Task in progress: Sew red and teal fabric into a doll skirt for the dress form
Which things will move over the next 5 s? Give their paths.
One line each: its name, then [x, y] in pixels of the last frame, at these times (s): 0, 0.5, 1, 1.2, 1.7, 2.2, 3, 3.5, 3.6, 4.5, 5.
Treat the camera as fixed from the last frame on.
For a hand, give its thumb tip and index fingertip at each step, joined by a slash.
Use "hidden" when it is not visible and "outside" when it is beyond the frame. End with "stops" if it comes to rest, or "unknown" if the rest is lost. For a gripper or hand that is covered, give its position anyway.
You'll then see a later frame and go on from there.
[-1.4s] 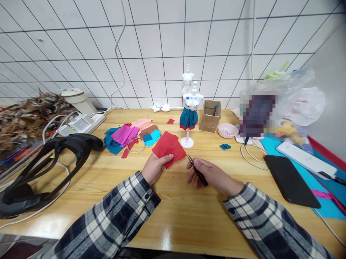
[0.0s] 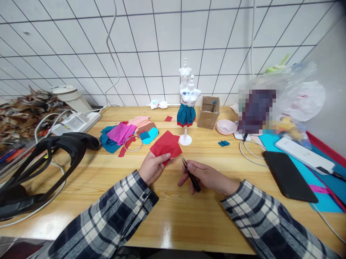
left hand: [173, 155]/[169, 140] [174, 156]/[171, 140] [176, 156]/[176, 151] [177, 157]/[178, 151] [177, 157]/[177, 148] [176, 153]/[176, 145] [174, 151]/[173, 143] [173, 151]/[173, 145] [173, 152]/[172, 144] [177, 156]/[176, 149] [178, 156]/[177, 150]

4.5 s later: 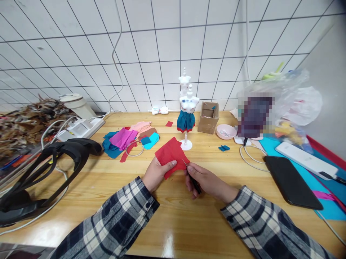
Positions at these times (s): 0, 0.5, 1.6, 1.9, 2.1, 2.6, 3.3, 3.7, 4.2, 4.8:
left hand: [178, 161]/[177, 154] [178, 161]/[177, 155] [180, 163]/[178, 156] [180, 163]/[177, 156] [180, 163]/[178, 156] [182, 165]/[178, 156] [182, 165]/[178, 155] [184, 167]/[179, 158] [184, 167]/[179, 158] [175, 159]/[175, 154]

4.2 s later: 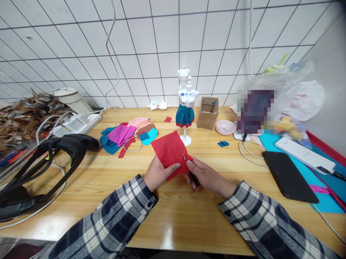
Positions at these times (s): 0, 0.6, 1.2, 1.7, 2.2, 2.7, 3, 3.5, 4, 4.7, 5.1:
left hand: [183, 163]/[178, 153] [174, 155]/[174, 150] [179, 157]/[174, 149] [179, 160]/[175, 152] [179, 160]/[176, 153] [179, 160]/[176, 153] [181, 162]/[178, 153] [181, 162]/[178, 152] [170, 152]/[172, 148] [177, 154]/[173, 148] [178, 156]/[171, 147]
right hand: [185, 160]/[182, 168] [184, 162]/[183, 169] [184, 162]/[183, 171] [184, 162]/[184, 171] [184, 162]/[183, 170] [185, 161]/[184, 171] stops

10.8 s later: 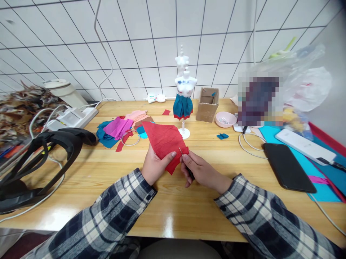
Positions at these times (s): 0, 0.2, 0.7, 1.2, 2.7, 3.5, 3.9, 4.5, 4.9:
left hand: [177, 151]/[166, 140] [177, 151]/[166, 139] [172, 149]/[167, 138] [171, 147]/[169, 141] [164, 144]/[167, 139] [168, 146]/[161, 135] [169, 146]/[168, 140] [172, 147]/[167, 139] [173, 149]/[165, 138]

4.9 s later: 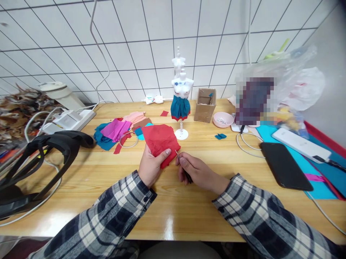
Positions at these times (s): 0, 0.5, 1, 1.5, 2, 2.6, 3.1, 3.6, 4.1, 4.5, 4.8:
red fabric piece: [161, 144] [163, 144] [163, 145] [163, 144] [164, 145] [165, 145] [167, 144] [168, 147] [167, 152] [168, 153] [167, 149]
left hand: [171, 150]/[163, 139] [173, 151]/[161, 137] [173, 152]/[161, 137] [172, 151]/[160, 136] [176, 153]/[163, 138] [175, 153]/[162, 137] [177, 155]/[164, 137] [162, 148]/[165, 136] [169, 149]/[170, 146] [174, 151]/[174, 148] [175, 153]/[174, 151]

